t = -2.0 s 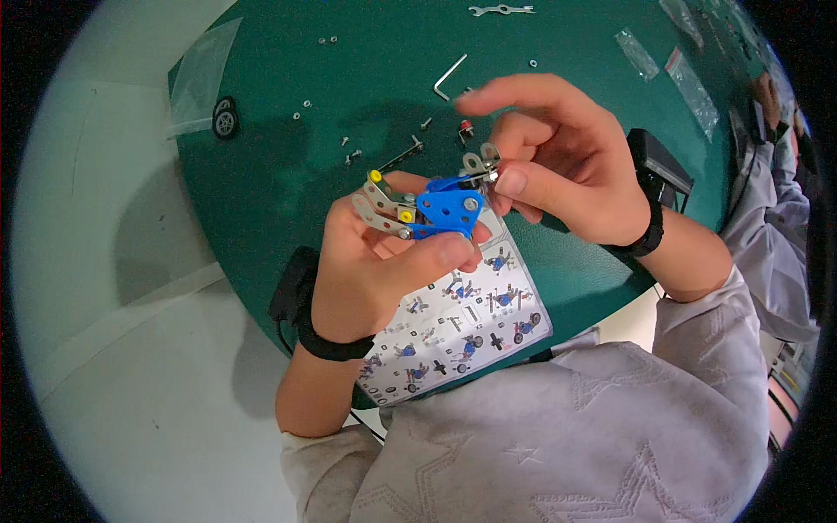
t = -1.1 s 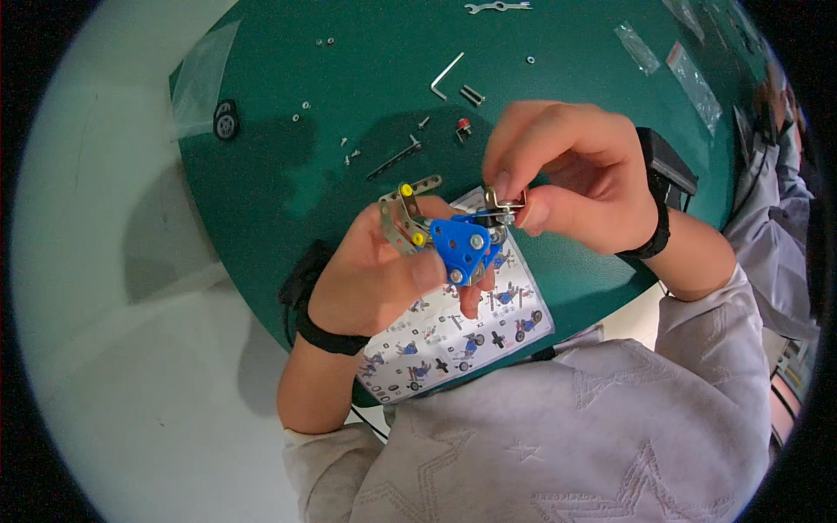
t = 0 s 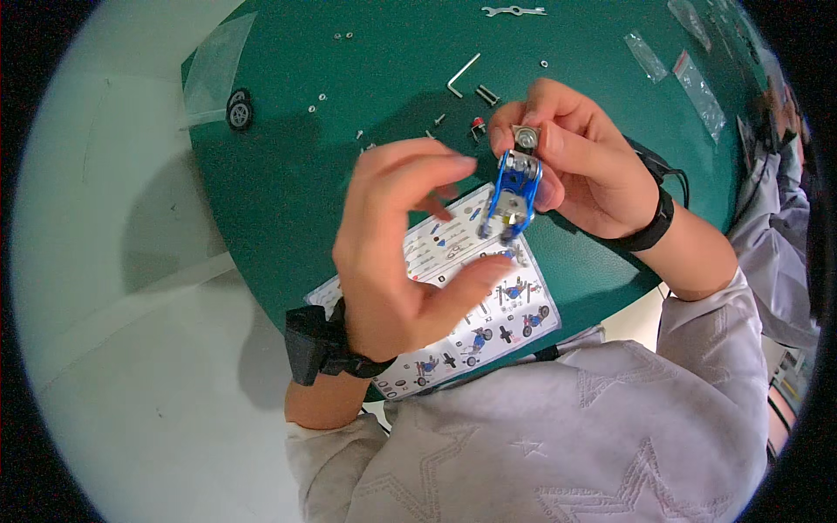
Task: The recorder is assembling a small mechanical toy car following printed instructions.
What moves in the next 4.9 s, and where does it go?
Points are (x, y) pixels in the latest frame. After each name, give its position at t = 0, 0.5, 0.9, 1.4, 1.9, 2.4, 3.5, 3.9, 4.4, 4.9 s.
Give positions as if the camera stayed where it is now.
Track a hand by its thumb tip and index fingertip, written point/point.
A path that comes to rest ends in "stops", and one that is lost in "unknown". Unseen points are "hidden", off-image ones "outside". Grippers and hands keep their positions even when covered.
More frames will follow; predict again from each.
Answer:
blue and metal toy vehicle assembly: (514, 191) (515, 206) (524, 220) (511, 216) (512, 214) (522, 212) (533, 229) (542, 241) (516, 217) (482, 190)
left hand: (497, 241)/(455, 162) (513, 282)/(479, 157) (527, 275)/(510, 183) (502, 268)/(486, 167) (490, 264)/(490, 168) (493, 271)/(494, 168) (502, 285)/(518, 210) (504, 286)/(541, 230) (493, 272)/(489, 182) (491, 244)/(464, 131)
right hand: (558, 134)/(533, 135) (521, 133)/(498, 139) (523, 150)/(499, 160) (523, 140)/(505, 148) (528, 139)/(503, 142) (527, 134)/(510, 142) (551, 149)/(526, 140) (565, 169)/(546, 150) (564, 166)/(542, 138) (512, 161)/(497, 101)

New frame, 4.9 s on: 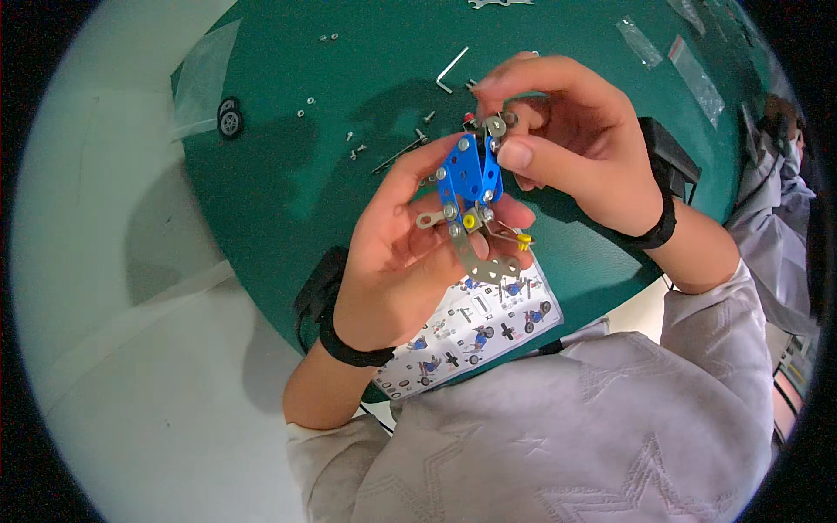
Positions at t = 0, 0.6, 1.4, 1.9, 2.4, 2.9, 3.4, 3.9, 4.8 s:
blue and metal toy vehicle assembly: (473, 190) (475, 185) (476, 184) (480, 183) (485, 177) (474, 180) (450, 179) (454, 189) (486, 249)
left hand: (484, 247)/(454, 128) (451, 213)/(471, 144) (455, 211)/(477, 154) (452, 224)/(479, 158) (457, 232)/(447, 182) (442, 216)/(440, 183) (435, 213)/(409, 167) (449, 224)/(424, 167) (452, 259)/(473, 205)
right hand: (503, 158)/(485, 97) (497, 142)/(468, 126) (496, 132)/(471, 123) (499, 132)/(473, 123) (493, 132)/(468, 127) (499, 132)/(474, 123) (504, 188)/(479, 139) (506, 190)/(487, 142) (518, 216)/(507, 190)

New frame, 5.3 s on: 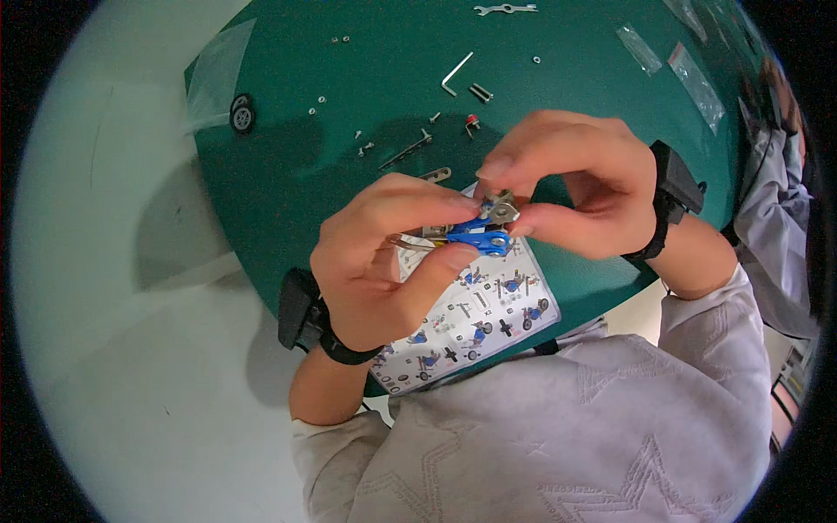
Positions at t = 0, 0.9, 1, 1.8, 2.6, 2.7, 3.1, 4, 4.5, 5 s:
blue and metal toy vehicle assembly: (471, 233) (471, 212) (470, 209) (313, 138) (318, 141) (315, 140) (329, 147) (321, 158) stops
perforated metal strip with screw: (405, 153) (405, 153) (405, 153) (405, 153) (405, 153) (405, 153) (411, 163) (438, 150) (473, 104) (501, 163)
left hand: (467, 251)/(455, 199) (466, 235)/(467, 182) (464, 231)/(465, 178) (315, 156)/(296, 117) (316, 157)/(294, 133) (313, 157)/(293, 139) (324, 162)/(307, 150) (319, 172)/(301, 163) (311, 170)/(290, 140) (315, 170)/(304, 145)
right hand: (521, 227)/(495, 184) (513, 207)/(478, 154) (512, 204)/(475, 148) (509, 80)/(501, 65) (483, 147)/(475, 116) (475, 149)/(463, 119) (478, 165)/(443, 141) (482, 132)/(477, 106) (508, 87)/(500, 77) (506, 146)/(511, 133)

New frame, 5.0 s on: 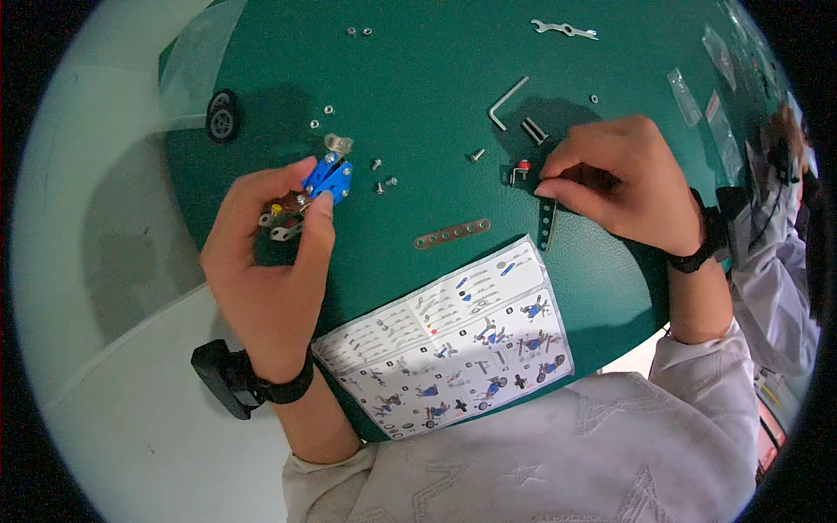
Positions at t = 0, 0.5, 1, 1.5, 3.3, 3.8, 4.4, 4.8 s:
blue and metal toy vehicle assembly: (320, 184) (329, 186) (334, 160) (340, 116) (307, 142) (308, 138) (297, 146) (288, 178)
perforated metal strip with screw: (547, 217) (565, 222) (573, 218) (572, 186) (562, 208) (581, 217) (579, 193) (590, 183)
left hand: (316, 201)/(304, 168) (328, 198)/(310, 168) (350, 171)/(321, 153) (373, 127)/(335, 108) (336, 149)/(305, 127) (329, 141)/(299, 124) (334, 143)/(307, 124) (343, 139)/(311, 139)
right hand: (551, 195)/(558, 180) (557, 183)/(565, 172) (565, 174)/(567, 161) (591, 168)/(595, 150) (588, 217)/(581, 204) (600, 202)/(588, 193) (592, 172)/(574, 163) (576, 137)/(567, 132)

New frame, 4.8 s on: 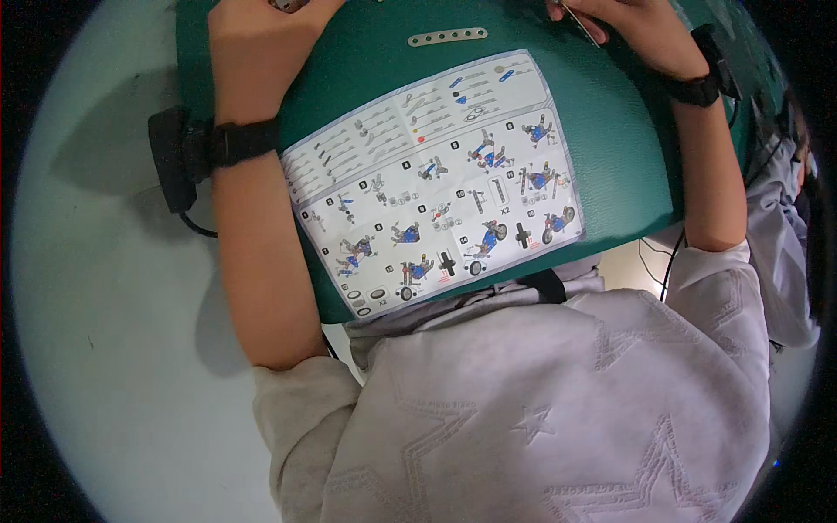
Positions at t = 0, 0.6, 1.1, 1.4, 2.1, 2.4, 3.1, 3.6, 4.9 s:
perforated metal strip with screw: (581, 25) (616, 30) (619, 27) (603, 16) (604, 16) (605, 16) (618, 12) (625, 17) hidden
right hand: outside outside/(587, 0) outside outside outside outside outside outside outside

